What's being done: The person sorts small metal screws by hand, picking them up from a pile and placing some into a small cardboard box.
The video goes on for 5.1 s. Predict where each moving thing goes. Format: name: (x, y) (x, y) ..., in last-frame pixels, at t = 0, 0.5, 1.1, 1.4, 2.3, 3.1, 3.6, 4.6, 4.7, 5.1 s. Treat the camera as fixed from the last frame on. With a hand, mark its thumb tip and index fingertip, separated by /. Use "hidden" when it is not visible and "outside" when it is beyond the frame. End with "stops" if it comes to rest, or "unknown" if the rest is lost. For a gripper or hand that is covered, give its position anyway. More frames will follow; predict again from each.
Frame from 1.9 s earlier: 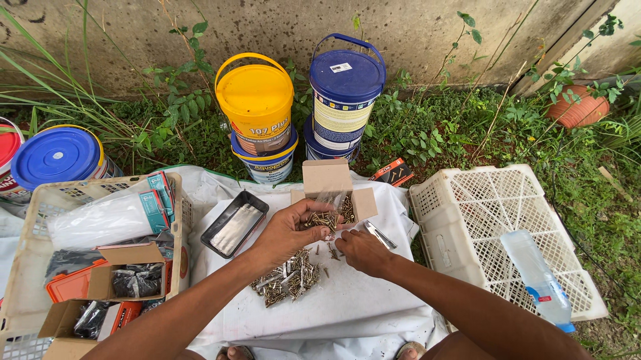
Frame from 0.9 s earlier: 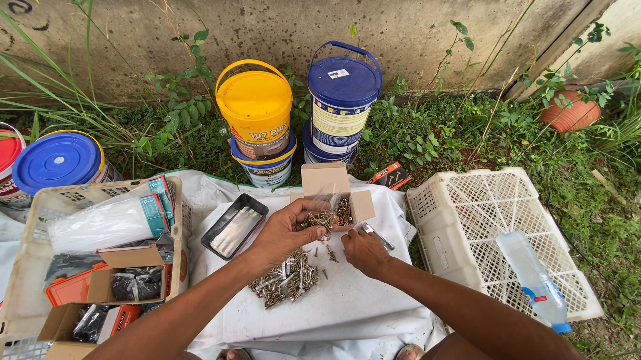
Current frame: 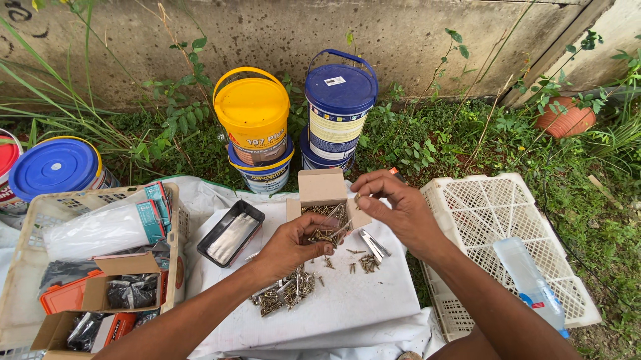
small brass screw: hidden hidden hidden (329, 265) (329, 265) (329, 265) (329, 265) (329, 265) (329, 265) (332, 250)
left hand: (333, 247)/(336, 222) (337, 252)/(339, 230) (332, 253)/(337, 229) (329, 251)/(334, 227) (321, 242)/(324, 221) (317, 241)/(320, 218) (331, 248)/(335, 226) (328, 247)/(331, 224) (328, 243)/(330, 221) (326, 241)/(328, 218)
right hand: (357, 199)/(354, 200) (346, 217)/(344, 217) (340, 221)/(336, 217) (359, 196)/(355, 195) (330, 264)/(332, 258) (351, 209)/(351, 204) (346, 210)/(350, 201) (357, 201)/(350, 195) (342, 237)/(341, 232) (329, 270)/(332, 261)

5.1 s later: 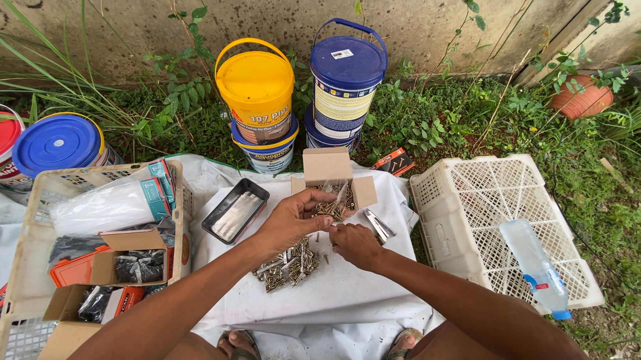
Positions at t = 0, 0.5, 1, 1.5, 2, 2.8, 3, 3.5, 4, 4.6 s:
small clear plastic bag of screws: (330, 204) (328, 204) (327, 205) (339, 212) (339, 221) (339, 206) (336, 202) (331, 197) (329, 197) (323, 198)
small brass screw: (338, 229) (342, 208) (346, 185) hidden hidden hidden hidden hidden hidden hidden
left hand: (332, 219)/(334, 197) (331, 218)/(332, 197) (327, 217)/(329, 196) (336, 230)/(341, 208) (342, 236)/(346, 214) (337, 220)/(341, 204) (335, 211)/(336, 197) (335, 212)/(335, 192) (333, 213)/(334, 191) (326, 210)/(329, 184)
right hand: (334, 249)/(337, 240) (340, 243)/(343, 241) (354, 188)/(350, 186) (353, 193)/(350, 192) (345, 204)/(341, 209) (355, 186)/(352, 184) (359, 175)/(355, 174) (323, 239)/(317, 230) (326, 241)/(321, 238) (333, 211)/(330, 206)

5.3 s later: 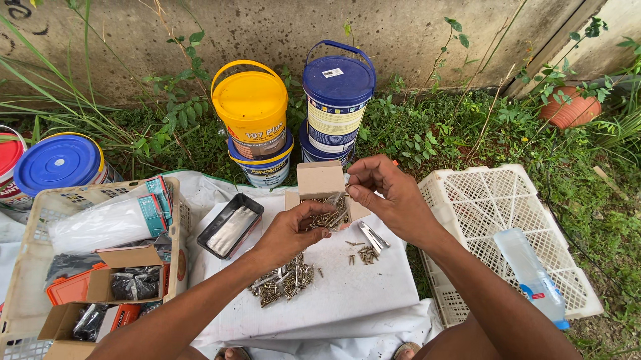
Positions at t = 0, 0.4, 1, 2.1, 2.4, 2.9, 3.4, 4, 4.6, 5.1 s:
small clear plastic bag of screws: (330, 215) (329, 216) (325, 216) (321, 214) (323, 215) (322, 216) (324, 216) (324, 219) (329, 223) (337, 230)
left hand: (327, 232)/(331, 209) (327, 232)/(332, 209) (323, 229)/(327, 204) (320, 225)/(322, 202) (322, 227)/(324, 203) (320, 228)/(324, 204) (323, 230)/(326, 205) (322, 231)/(324, 206) (329, 239)/(332, 214) (340, 243)/(342, 219)
right hand: (352, 188)/(351, 169) (347, 191)/(343, 180) (350, 187)/(347, 184) (354, 240)/(356, 240) (344, 249)/(345, 248) (339, 249)/(337, 248) (348, 258)/(348, 256) (343, 249)/(342, 247) (354, 195)/(351, 189) (344, 212)/(344, 205)

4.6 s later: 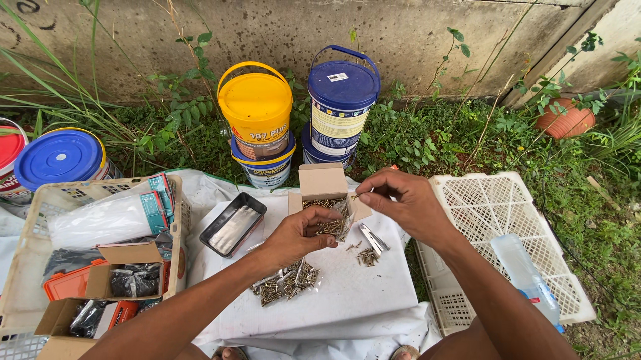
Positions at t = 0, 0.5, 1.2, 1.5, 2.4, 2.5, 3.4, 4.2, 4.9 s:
right hand: (362, 195)/(359, 190) (352, 211)/(353, 204) (362, 233)/(358, 231) (361, 240)/(355, 240) (336, 238)/(346, 234) (345, 218)/(343, 215) (352, 204)/(348, 201) (366, 261)/(363, 249) (359, 247)/(363, 244)

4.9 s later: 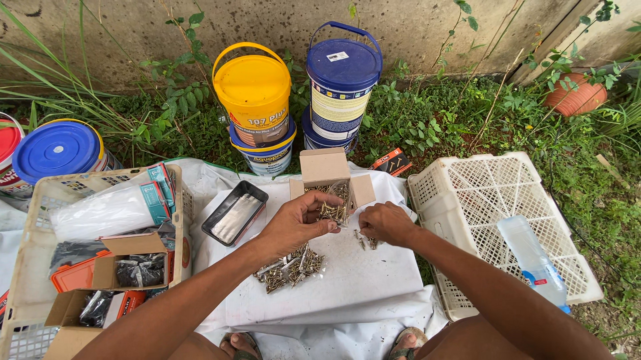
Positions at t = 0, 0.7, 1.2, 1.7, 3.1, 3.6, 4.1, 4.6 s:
right hand: (363, 232)/(367, 230) (355, 231)/(361, 227) (349, 208)/(348, 204) (351, 197)/(351, 189) (365, 244)/(362, 233) (357, 244)/(355, 239) (363, 236)/(360, 233) (356, 241)/(355, 239)

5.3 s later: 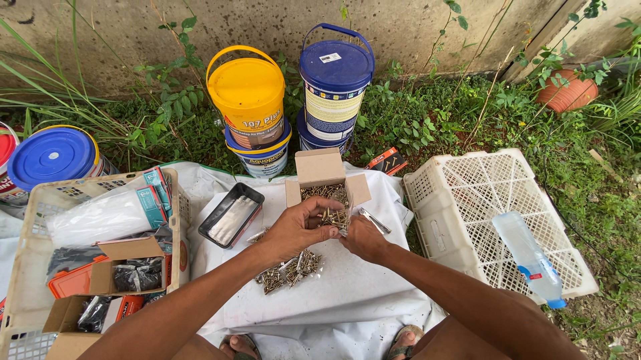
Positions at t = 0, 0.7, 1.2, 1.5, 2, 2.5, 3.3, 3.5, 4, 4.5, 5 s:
small clear plastic bag of screws: (335, 217) (334, 216) (341, 214) (340, 215) (338, 203) (332, 201) (326, 201) (330, 205) (326, 201) (328, 192) (325, 190)
left hand: (336, 230)/(338, 206) (336, 230)/(338, 208) (342, 230)/(345, 207) (341, 230)/(343, 209) (339, 207)/(342, 189) (332, 201)/(337, 183) (337, 207)/(334, 184) (336, 205)/(337, 186) (322, 192)/(326, 182) (332, 207)/(327, 180) (326, 198)/(319, 176)
right hand: (337, 239)/(349, 233) (357, 183)/(354, 174) (354, 195)/(353, 187) (346, 199)/(348, 200) (350, 199)/(350, 198) (347, 205)/(336, 184) (343, 207)/(328, 200) (346, 200)/(334, 192) (343, 210)/(337, 203) (340, 208)/(333, 197) (341, 201)/(339, 191)

